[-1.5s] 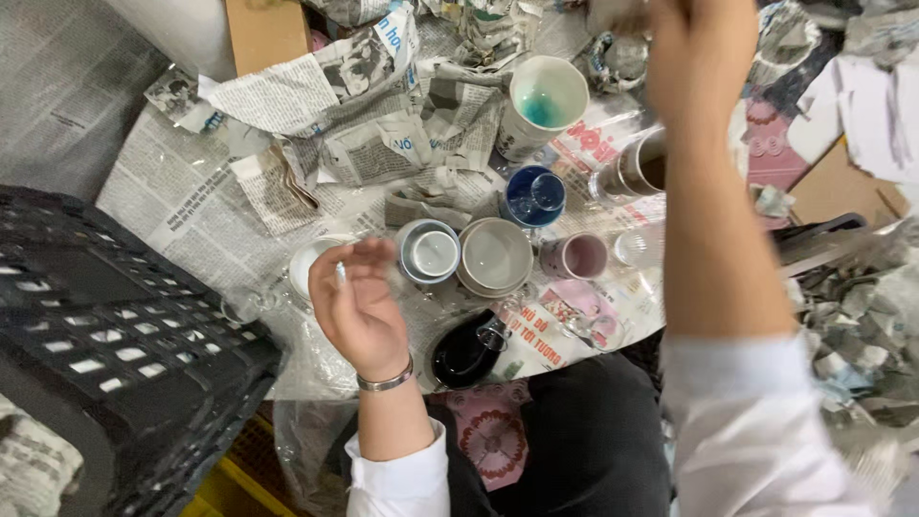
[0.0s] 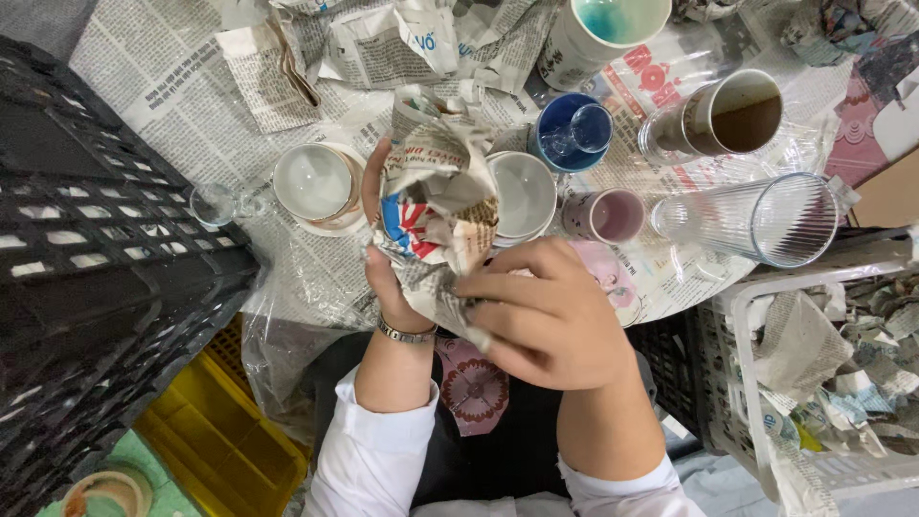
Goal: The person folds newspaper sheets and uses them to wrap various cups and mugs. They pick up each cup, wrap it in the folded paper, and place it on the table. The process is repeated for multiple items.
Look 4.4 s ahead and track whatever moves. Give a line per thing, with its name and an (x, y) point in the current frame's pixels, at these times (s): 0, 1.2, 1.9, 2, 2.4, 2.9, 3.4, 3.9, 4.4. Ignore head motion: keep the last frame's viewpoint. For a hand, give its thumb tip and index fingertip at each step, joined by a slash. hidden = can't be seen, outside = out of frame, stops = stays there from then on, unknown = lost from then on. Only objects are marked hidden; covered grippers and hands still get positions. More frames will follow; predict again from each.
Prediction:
newspaper sheet with red letters and blue stripe: (435, 215) (463, 248) (448, 256) (448, 257) (447, 289) (436, 237) (274, 281) (297, 254) (363, 255)
white ceramic cup with blue rim: hidden (441, 255) (448, 251) (449, 246) (486, 259) (510, 241) (606, 161) (516, 184) (520, 185)
left hand: (371, 252)/(383, 144) (371, 269)/(403, 166) (357, 199)/(416, 175) (360, 192)/(431, 172) (414, 224)/(450, 199) (347, 220)/(358, 212) (280, 241)/(303, 228) (285, 236)/(306, 221) (325, 216)/(352, 193)
right hand: (481, 336)/(476, 307) (577, 191)/(598, 178) (495, 285)/(473, 269) (496, 288)/(483, 274) (494, 310)/(494, 287) (505, 300)/(517, 269) (568, 217)/(612, 207) (508, 230)/(520, 218) (505, 247)/(504, 208)

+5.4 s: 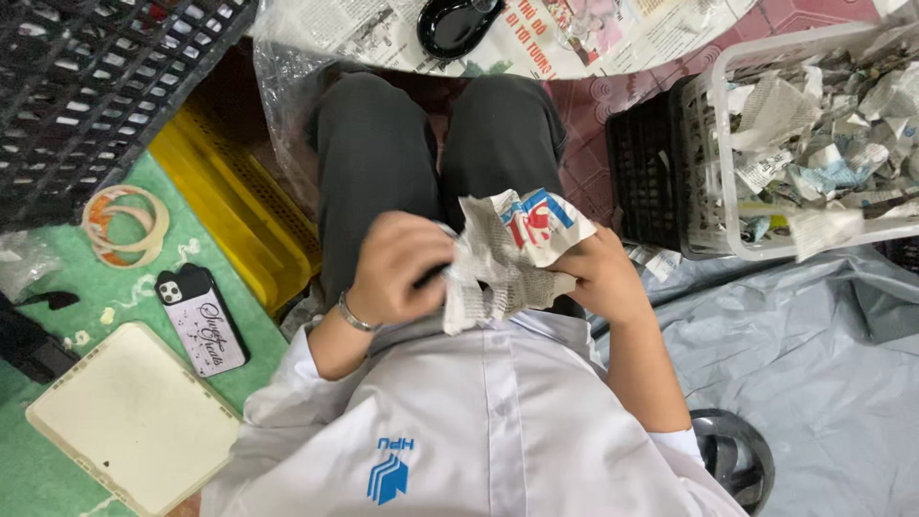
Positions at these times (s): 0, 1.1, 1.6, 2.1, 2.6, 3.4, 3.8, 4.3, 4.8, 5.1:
newspaper sheet with red letters and blue stripe: (514, 256) (525, 200) (523, 220) (523, 207) (507, 212) (531, 190) (554, 192) (557, 198) (510, 192) (506, 194)
left hand: (449, 270)/(448, 246) (454, 302)/(482, 233) (473, 243)/(458, 247) (471, 238)/(467, 227) (511, 249)/(499, 198) (535, 245)/(535, 187) (545, 255)/(548, 198) (528, 239)/(524, 171) (525, 249)/(525, 178) (493, 244)/(468, 153)
right hand: (563, 282)/(542, 262) (572, 234)/(565, 235) (576, 222)/(565, 218) (570, 203)/(573, 212) (562, 204)/(572, 198) (559, 226)/(556, 211) (597, 206)/(587, 191) (608, 215)/(594, 201) (512, 250)/(498, 217) (506, 265)/(489, 237)

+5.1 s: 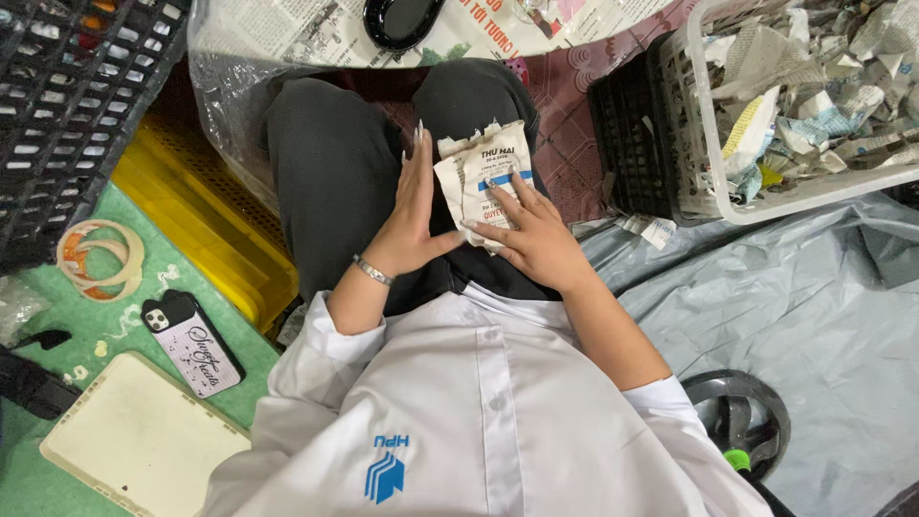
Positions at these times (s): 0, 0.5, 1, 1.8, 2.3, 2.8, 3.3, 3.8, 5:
newspaper sheet with red letters and blue stripe: (485, 182) (494, 189) (491, 196) (491, 186) outside outside outside stops
left hand: (479, 234)/(441, 144) (489, 208)/(490, 154) (478, 276)/(488, 222) (475, 182)/(444, 133) (440, 29)/(430, 3) outside outside outside outside
right hand: (496, 252)/(475, 226) (545, 223)/(523, 206) (533, 231)/(523, 210) (524, 189)/(526, 181) (527, 22)/(518, 4) outside outside outside outside

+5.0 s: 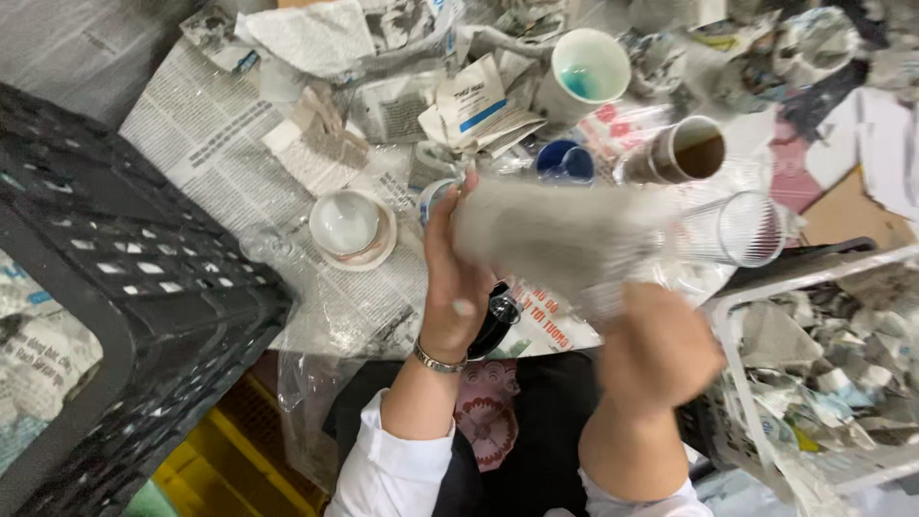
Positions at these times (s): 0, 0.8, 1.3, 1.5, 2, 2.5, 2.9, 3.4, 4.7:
newspaper sheet with light blue headline: (553, 241) (482, 292) (461, 294) (454, 294) (438, 296) (437, 295) (459, 289) (438, 287) (434, 305)
left hand: (490, 270)/(448, 196) (416, 291)/(397, 215) (334, 263)/(390, 204) (327, 264)/(384, 214) (317, 274)/(359, 213) (310, 277)/(371, 210) (306, 269)/(349, 203) (298, 268)/(340, 207) (294, 297)/(337, 224)
right hand: (618, 297)/(623, 286) (547, 306)/(546, 272) (605, 327)/(594, 313) (603, 352)/(584, 330) (480, 428)/(501, 329) (466, 364)/(500, 313) (462, 400)/(482, 355) (504, 311)/(527, 266) (458, 313)/(465, 276)

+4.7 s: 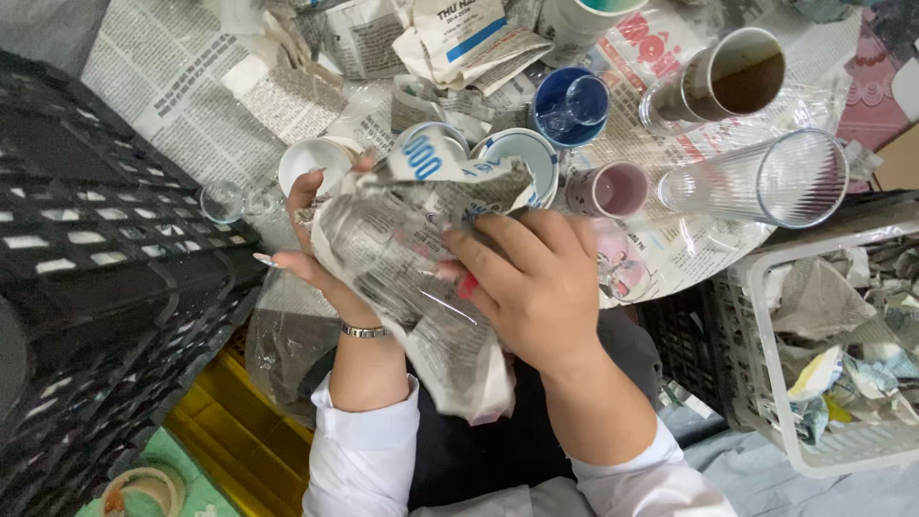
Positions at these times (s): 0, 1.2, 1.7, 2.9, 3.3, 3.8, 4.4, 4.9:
newspaper sheet with light blue headline: (424, 266) (395, 174) (398, 228) (302, 326) (411, 298) (461, 364) (437, 382) (427, 439)
clear drinking glass: (416, 256) (736, 152) (653, 154) (651, 124) (651, 124) hidden hidden hidden
left hand: (276, 257)/(321, 176) (282, 210)/(278, 187) (330, 190)/(327, 162) (283, 210)/(285, 198) (335, 233)/(334, 219) (375, 330)/(377, 306) (375, 436)/(364, 453) outside/(405, 461)
right hand: (448, 275)/(453, 235) (777, 182)/(822, 144) (694, 150)/(707, 118) (682, 190)/(724, 145) (418, 493)/(422, 440) (481, 465)/(514, 369) (499, 417)/(477, 372) (505, 445)/(484, 422)

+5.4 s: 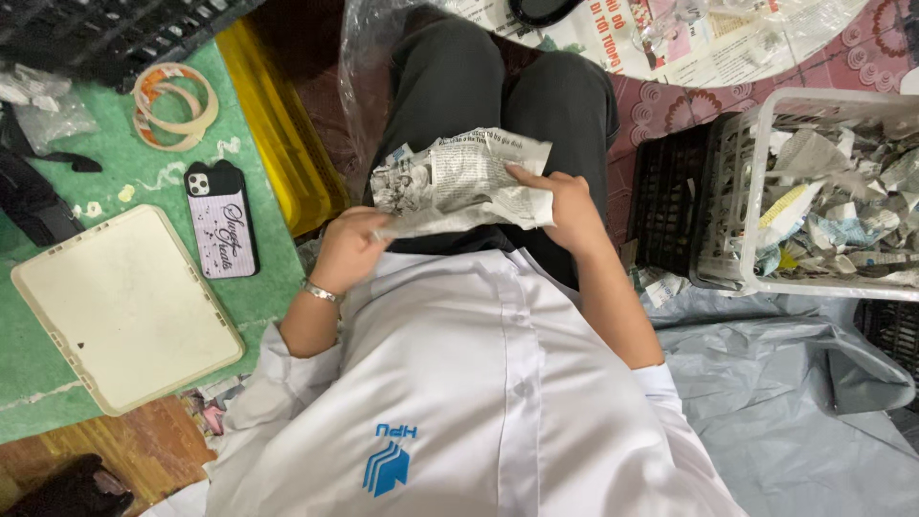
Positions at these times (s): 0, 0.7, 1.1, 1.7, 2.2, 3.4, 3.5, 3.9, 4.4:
newspaper sheet with light blue headline: (462, 184) (453, 185) (453, 185) (456, 183) (445, 186) (470, 171) (472, 173) (440, 165) (433, 184)
left hand: (402, 229)/(397, 220) (397, 186)/(391, 178) (398, 185)/(369, 140) (429, 185)/(394, 136) (402, 181)/(383, 144) (473, 232)/(456, 165) (472, 228)/(451, 163) (469, 215)/(438, 150) (469, 215)/(452, 174)
right hand: (523, 205)/(509, 168) (506, 169)/(529, 189) (510, 168)/(527, 174) (510, 170)/(541, 139) (516, 172)/(527, 164) (547, 130)/(554, 88) (568, 134)/(610, 95) (475, 213)/(506, 155) (467, 212)/(458, 177)

